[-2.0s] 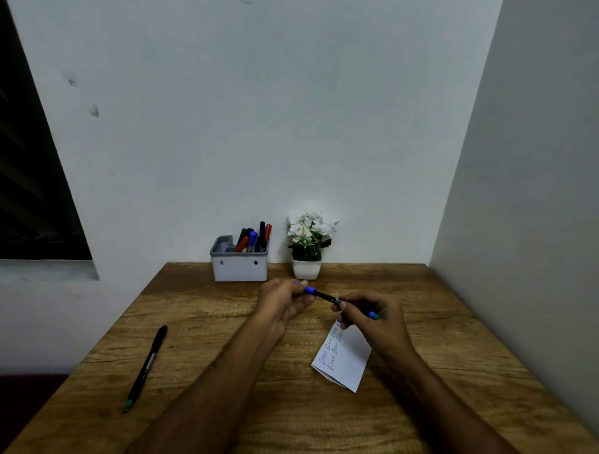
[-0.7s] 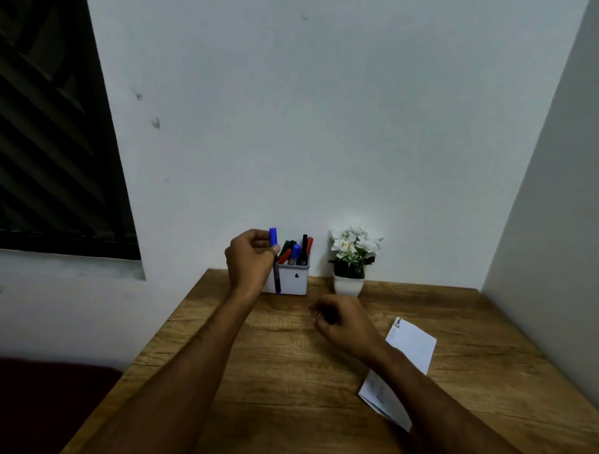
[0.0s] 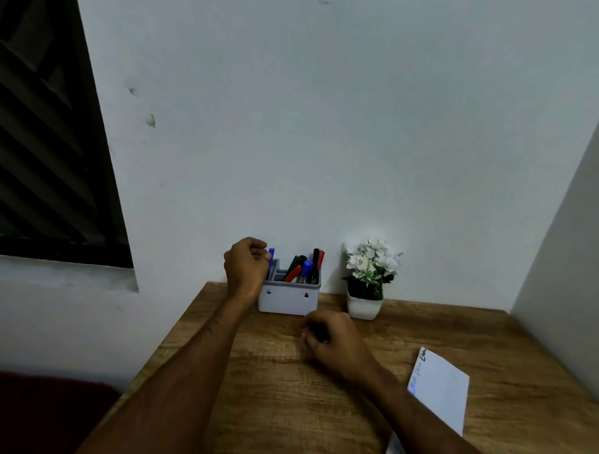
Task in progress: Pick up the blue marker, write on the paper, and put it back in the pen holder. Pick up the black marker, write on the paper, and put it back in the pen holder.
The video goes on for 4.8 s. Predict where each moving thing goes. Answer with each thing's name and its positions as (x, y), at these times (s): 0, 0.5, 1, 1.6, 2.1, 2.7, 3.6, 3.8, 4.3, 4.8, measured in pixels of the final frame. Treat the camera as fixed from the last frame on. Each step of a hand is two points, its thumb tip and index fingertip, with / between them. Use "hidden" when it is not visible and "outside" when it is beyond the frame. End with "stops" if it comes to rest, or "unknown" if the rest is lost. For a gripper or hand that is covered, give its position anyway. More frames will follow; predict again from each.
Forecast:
black marker with green end: hidden hidden hidden (230, 427) (324, 409) (360, 398) (430, 372) (437, 370) (485, 384) (462, 381)
black marker cap: hidden hidden hidden hidden (307, 363) (332, 357) hidden hidden (320, 364) (320, 364)
folded white paper with writing: (433, 403) (433, 403) (433, 403) (433, 403) (433, 403) (433, 403) (433, 403) (433, 403) (429, 430) (425, 428)
left hand: (267, 256)/(265, 247) (260, 274)/(256, 266) (222, 358)/(219, 353) (242, 367)/(245, 362) (304, 362)/(307, 345) (320, 348)/(320, 333) (326, 352)/(321, 349) (341, 345)/(344, 333) (408, 414)/(416, 381) (407, 415)/(414, 379)
right hand: (305, 330)/(297, 324) (301, 337)/(291, 330) (295, 364)/(284, 358) (308, 385)/(297, 374) (307, 389)/(313, 389) (346, 370)/(347, 401) (423, 357)/(405, 338) (418, 361)/(414, 335) (448, 377)/(445, 379) (428, 387)/(425, 388)

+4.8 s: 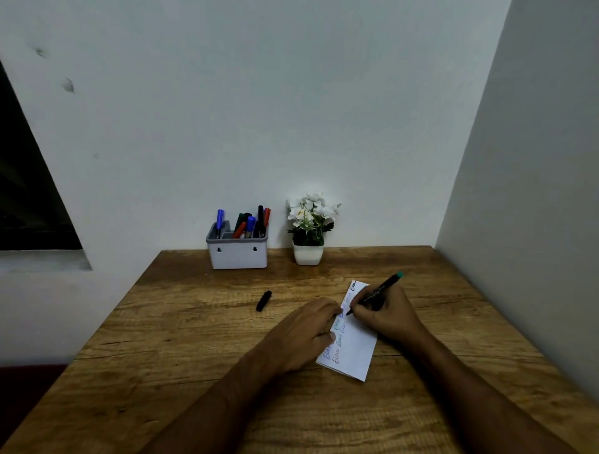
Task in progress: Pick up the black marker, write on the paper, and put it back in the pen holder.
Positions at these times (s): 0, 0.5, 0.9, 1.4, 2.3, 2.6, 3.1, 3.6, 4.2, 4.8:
black marker with green end: (375, 293) (376, 296) (374, 295) (376, 292) (383, 289) (381, 285) (352, 290) (340, 287) (322, 290) (316, 292)
black marker cap: (264, 301) (264, 301) (264, 301) (264, 301) (264, 301) (264, 301) hidden hidden (277, 283) (289, 286)
folded white paper with writing: (352, 336) (352, 336) (352, 336) (352, 336) (351, 335) (338, 337) (316, 344) stops
left hand: (336, 328)/(343, 301) (334, 327)/(343, 301) (335, 329)/(344, 302) (333, 328)/(342, 302) (328, 329)/(339, 302) (303, 329)/(332, 311) (276, 306)/(296, 288) (270, 298)/(271, 292) (272, 280)/(270, 276) (288, 285)/(288, 281)
right hand: (354, 305)/(351, 306) (354, 309)/(350, 313) (352, 309)/(349, 312) (356, 305)/(351, 307) (361, 297)/(357, 298) (355, 290)/(356, 287) (346, 283)/(336, 282) (337, 280)/(327, 278) (318, 289)/(315, 289) (314, 292)/(310, 293)

